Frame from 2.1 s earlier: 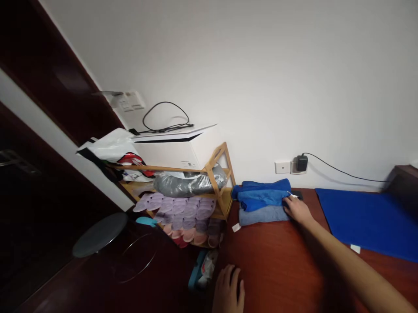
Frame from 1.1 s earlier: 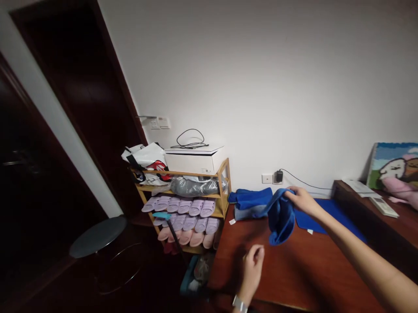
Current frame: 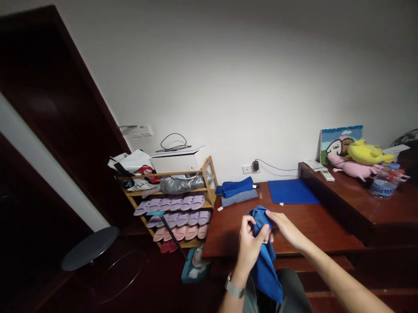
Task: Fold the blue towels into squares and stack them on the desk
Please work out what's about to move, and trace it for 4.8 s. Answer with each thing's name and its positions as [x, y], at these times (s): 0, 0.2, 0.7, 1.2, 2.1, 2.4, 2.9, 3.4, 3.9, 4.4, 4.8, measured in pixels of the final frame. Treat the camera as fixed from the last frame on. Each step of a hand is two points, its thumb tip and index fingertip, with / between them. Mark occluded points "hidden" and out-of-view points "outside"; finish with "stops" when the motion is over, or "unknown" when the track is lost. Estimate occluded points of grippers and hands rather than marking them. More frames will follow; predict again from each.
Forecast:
light blue towel: [266, 256] [267, 253] [267, 268] [260, 256] [263, 246] [275, 238] [273, 221] [267, 207] [269, 228] stops
left hand: [266, 225]/[255, 226] [259, 221]/[254, 226] [258, 226]/[257, 229] [264, 224]/[262, 227] [216, 211]/[213, 211] [190, 213]/[187, 213] [206, 194]/[203, 195] [208, 219]/[208, 222] [210, 248]/[213, 247] [217, 228]/[221, 227] [224, 218]/[224, 212]
right hand: [265, 209]/[262, 229] [264, 211]/[262, 230] [259, 216]/[260, 227] [265, 221]/[269, 230] [326, 222]/[337, 232] unknown

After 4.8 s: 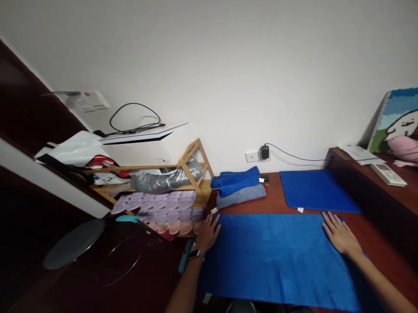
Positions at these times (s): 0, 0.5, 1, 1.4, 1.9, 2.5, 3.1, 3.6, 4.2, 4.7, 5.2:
left hand: [219, 224]/[219, 214] [220, 226]/[218, 214] [220, 225]/[218, 213] [220, 224]/[218, 213] [220, 224]/[218, 213] [220, 224]/[218, 213] [235, 249]/[237, 234] [223, 258]/[223, 242] [218, 237]/[219, 224] [223, 224]/[221, 213] [230, 225]/[231, 217]
right hand: [322, 225]/[323, 213] [307, 221]/[310, 210] [279, 224]/[280, 211] [329, 222]/[333, 212] [287, 221]/[288, 209] [333, 223]/[336, 213] [264, 249]/[264, 231] [358, 269]/[352, 243] [309, 238]/[308, 222] [326, 221]/[329, 211] [339, 217]/[335, 210]

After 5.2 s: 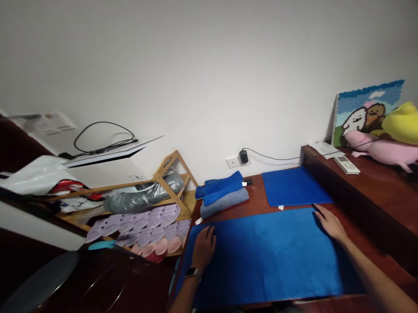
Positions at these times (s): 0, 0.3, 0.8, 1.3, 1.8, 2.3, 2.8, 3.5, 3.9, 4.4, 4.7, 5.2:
light blue towel: [265, 256] [265, 256] [266, 258] [259, 265] [212, 281] [199, 280] [201, 273] [205, 275] [178, 301] outside outside outside
left hand: [214, 235]/[215, 227] [334, 282]/[327, 267] unknown
right hand: [316, 211]/[313, 205] [317, 211]/[312, 207] [317, 209]/[316, 210] [309, 203]/[306, 205] [200, 216]/[200, 217] [184, 234]/[189, 234] [194, 223]/[200, 223] [191, 233]/[189, 232] [199, 227]/[204, 220] [282, 285]/[278, 248] [320, 294]/[308, 251] outside/[347, 285]

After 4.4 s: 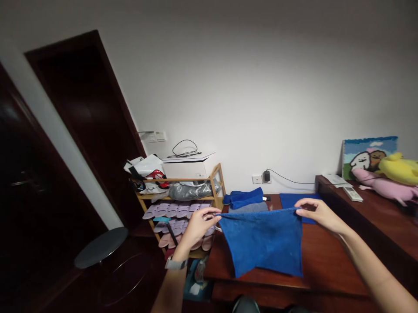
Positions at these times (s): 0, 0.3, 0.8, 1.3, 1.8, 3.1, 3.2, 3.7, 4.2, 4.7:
light blue towel: [265, 242] [275, 257] [276, 233] [268, 240] [264, 246] stops
left hand: [221, 216]/[220, 212] [234, 214]/[232, 210] [230, 219]/[228, 216] [240, 204]/[239, 204] [255, 254]/[256, 240] [252, 251]/[251, 240] [254, 241]/[255, 230] [245, 233]/[243, 224] [256, 227]/[254, 219] [245, 225]/[244, 216]
right hand: [295, 210]/[294, 208] [311, 219]/[309, 214] [325, 228]/[326, 226] [289, 205]/[290, 205] [272, 254]/[276, 243] [275, 235]/[276, 227] [276, 236]/[279, 228] [279, 231]/[281, 223] stops

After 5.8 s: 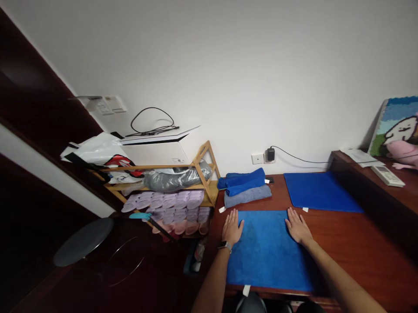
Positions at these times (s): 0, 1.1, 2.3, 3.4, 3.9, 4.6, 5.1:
left hand: [243, 222]/[238, 209] [240, 234]/[236, 221] [242, 248]/[236, 234] [251, 252]/[246, 236] [239, 255]/[234, 239] [291, 262]/[287, 241] [241, 253]/[235, 237]
right hand: [287, 221]/[289, 211] [289, 228]/[291, 217] [293, 242]/[294, 229] [298, 256]/[297, 240] [298, 268]/[298, 249] stops

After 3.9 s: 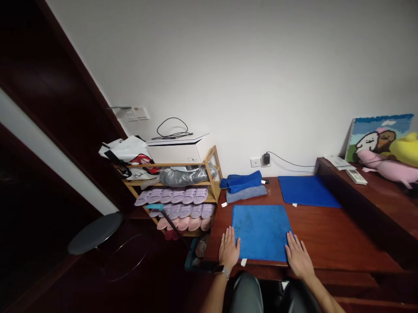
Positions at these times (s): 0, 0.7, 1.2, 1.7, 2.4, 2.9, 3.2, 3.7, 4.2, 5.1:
left hand: [238, 239]/[234, 227] [280, 241]/[278, 226] [240, 237]/[235, 225] [241, 238]/[235, 224] [269, 227]/[267, 216] [241, 222]/[237, 212] [242, 222]/[238, 211] [241, 222]/[237, 212] [276, 215]/[274, 206] [231, 259]/[236, 249]
right hand: [286, 248]/[287, 235] [287, 246]/[288, 234] [287, 247]/[289, 235] [281, 226]/[283, 217] [282, 226]/[283, 217] [282, 226]/[284, 218] [278, 214]/[281, 207] [278, 214]/[280, 207] [279, 215]/[279, 207] [290, 258]/[286, 250]

